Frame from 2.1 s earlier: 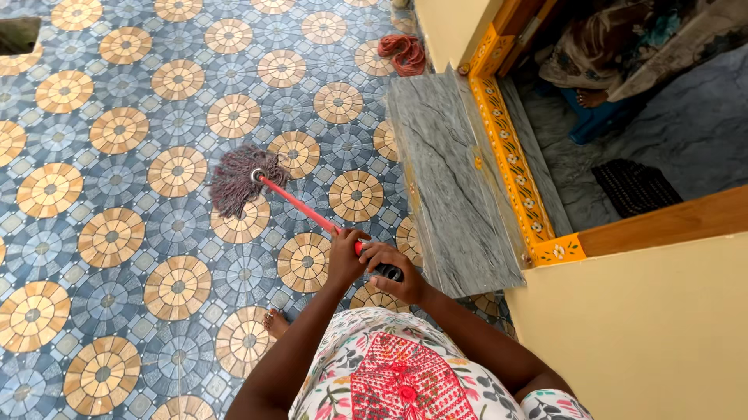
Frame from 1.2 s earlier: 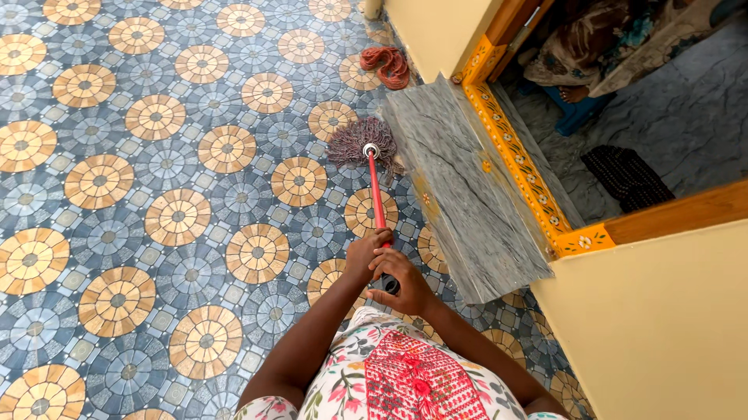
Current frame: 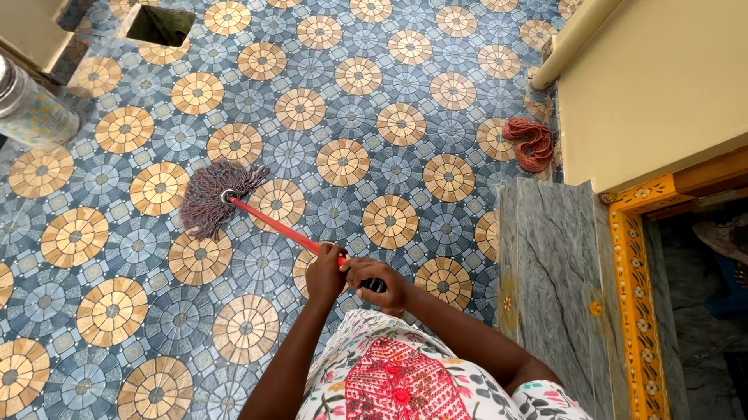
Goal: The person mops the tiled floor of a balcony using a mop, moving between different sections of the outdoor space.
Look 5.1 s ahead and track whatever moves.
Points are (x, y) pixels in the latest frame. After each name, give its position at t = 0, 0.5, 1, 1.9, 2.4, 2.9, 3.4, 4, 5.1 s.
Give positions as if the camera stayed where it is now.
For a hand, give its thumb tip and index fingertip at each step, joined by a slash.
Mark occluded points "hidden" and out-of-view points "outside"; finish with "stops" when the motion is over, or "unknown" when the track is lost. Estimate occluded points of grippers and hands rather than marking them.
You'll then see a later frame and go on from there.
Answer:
red-handled string mop: (275, 225) (345, 177) (446, 156) (361, 122) (263, 97) (260, 105) (338, 80) (450, 78) (386, 13)
left hand: (345, 263)/(343, 253) (404, 235)/(403, 225) (447, 231)/(455, 225) (359, 180)/(362, 177) (307, 156)/(309, 151) (328, 154)/(327, 145) (385, 143)/(386, 135) (439, 142)/(445, 138) (387, 72)/(390, 71)
right hand: (361, 295)/(359, 291) (422, 257)/(420, 256) (440, 245)/(445, 244) (312, 197)/(331, 189) (293, 176)/(300, 166) (331, 152)/(330, 152) (394, 137)/(394, 137) (421, 140)/(431, 137) (367, 63)/(375, 62)

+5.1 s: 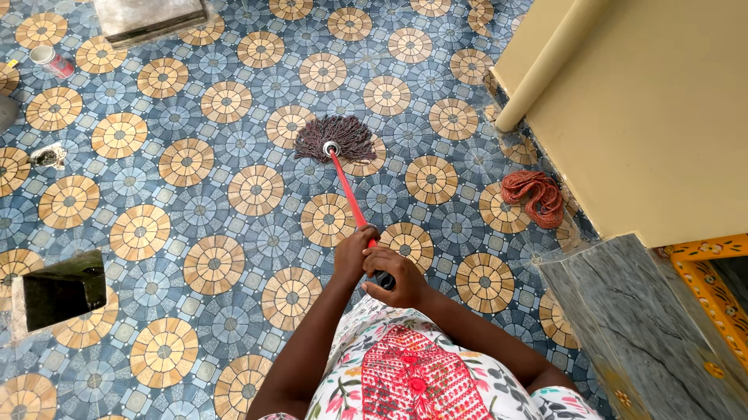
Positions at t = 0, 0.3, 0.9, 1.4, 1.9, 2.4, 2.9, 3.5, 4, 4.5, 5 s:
red-handled string mop: (348, 191) (328, 193) (317, 98) (316, 71) (265, 55) (240, 31) (211, 39) (236, 18) (229, 50) (251, 43) (213, 95)
left hand: (376, 244)/(377, 239) (379, 240)/(380, 222) (359, 138)/(356, 129) (362, 111)/(360, 102) (315, 95)/(315, 87) (297, 63)/(293, 62) (258, 65)/(254, 60) (303, 39)/(294, 39) (296, 71)/(290, 77) (315, 49)/(305, 56) (283, 101)/(278, 100)
right hand: (366, 288)/(374, 277) (375, 268)/(382, 260) (357, 145)/(360, 137) (365, 100)/(367, 94) (315, 89)/(315, 84) (281, 37)/(284, 34) (251, 63)/(253, 58) outside/(298, 1) (308, 54)/(302, 52) outside/(313, 6) (298, 89)/(294, 87)

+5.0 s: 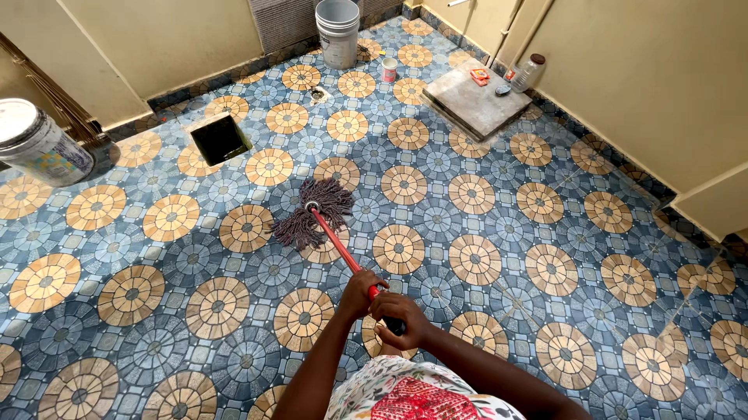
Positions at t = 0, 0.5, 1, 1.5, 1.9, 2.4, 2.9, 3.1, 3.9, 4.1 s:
red-handled string mop: (337, 241) (332, 272) (322, 230) (321, 223) (275, 222) (238, 230) (179, 222) (153, 222) outside outside
left hand: (387, 293)/(385, 287) (395, 293)/(390, 285) (379, 258)/(373, 250) (389, 250)/(381, 242) (347, 234)/(338, 228) (328, 230)/(318, 225) (266, 229)/(262, 225) (244, 232)/(242, 231) (124, 263)/(120, 262) (106, 256)/(102, 255)
right hand: (377, 330)/(380, 322) (379, 321)/(379, 311) (378, 277)/(376, 269) (399, 250)/(394, 245) (351, 227)/(346, 227) (329, 214)/(322, 216) (275, 238)/(272, 236) (243, 249)/(241, 245) (96, 293)/(92, 288) (63, 286)/(63, 280)

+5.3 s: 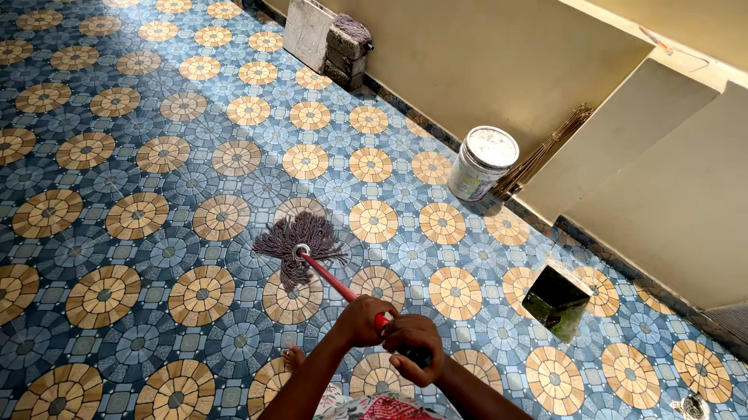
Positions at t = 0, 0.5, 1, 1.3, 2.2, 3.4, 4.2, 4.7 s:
red-handled string mop: (330, 278) (324, 223) (272, 187) (245, 142) (193, 47) outside outside outside
left hand: (392, 332)/(393, 320) (381, 275)/(377, 268) (338, 237)/(339, 224) (299, 188)/(302, 182) (246, 92)/(247, 91) (126, 5)/(126, 0) outside outside
right hand: (396, 359)/(391, 349) (373, 292)/(372, 285) (322, 228)/(318, 223) (272, 191)/(266, 179) (212, 68)/(208, 62) outside outside outside

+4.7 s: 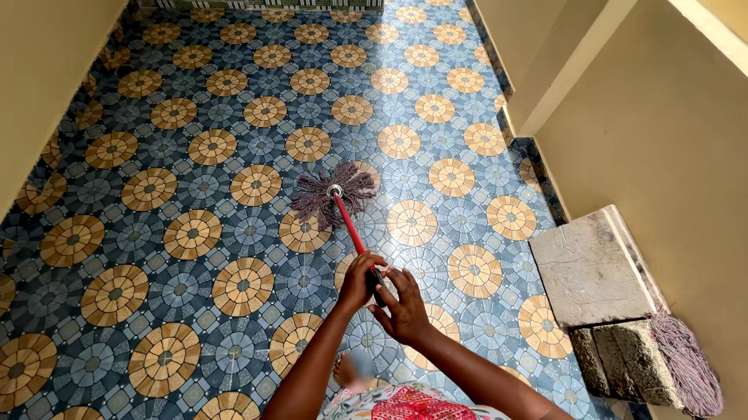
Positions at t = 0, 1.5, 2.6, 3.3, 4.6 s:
red-handled string mop: (349, 225) (273, 134) (280, 75) (274, 41) (269, 48)
left hand: (379, 273)/(382, 264) (305, 196)/(309, 188) (319, 127)/(319, 124) (304, 91)/(310, 84) (298, 92)/(301, 83)
right hand: (371, 307)/(379, 286) (284, 194)/(292, 188) (298, 124)/(301, 112) (283, 69)/(283, 54) (283, 74)/(289, 66)

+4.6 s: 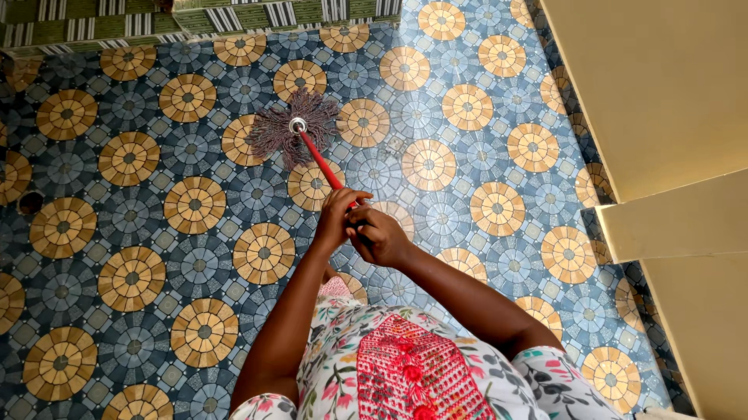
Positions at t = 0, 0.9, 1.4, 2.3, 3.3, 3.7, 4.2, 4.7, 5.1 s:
red-handled string mop: (319, 160) (307, 243) (303, 239) (316, 115) (341, 22) outside outside outside outside
left hand: (362, 212)/(367, 198) (343, 290)/(343, 263) (345, 296)/(349, 273) (364, 181)/(363, 154) (409, 79)/(397, 64) (414, 46)/(404, 26) (403, 43)/(392, 25) (416, 5)/outside (385, 24)/(374, 11)
right hand: (347, 230)/(359, 229) (333, 340)/(342, 332) (337, 346)/(355, 346) (373, 209)/(390, 204) (412, 95)/(424, 83) (420, 60)/(440, 32) (402, 57)/(419, 36) (429, 12)/outside (396, 37)/(412, 22)

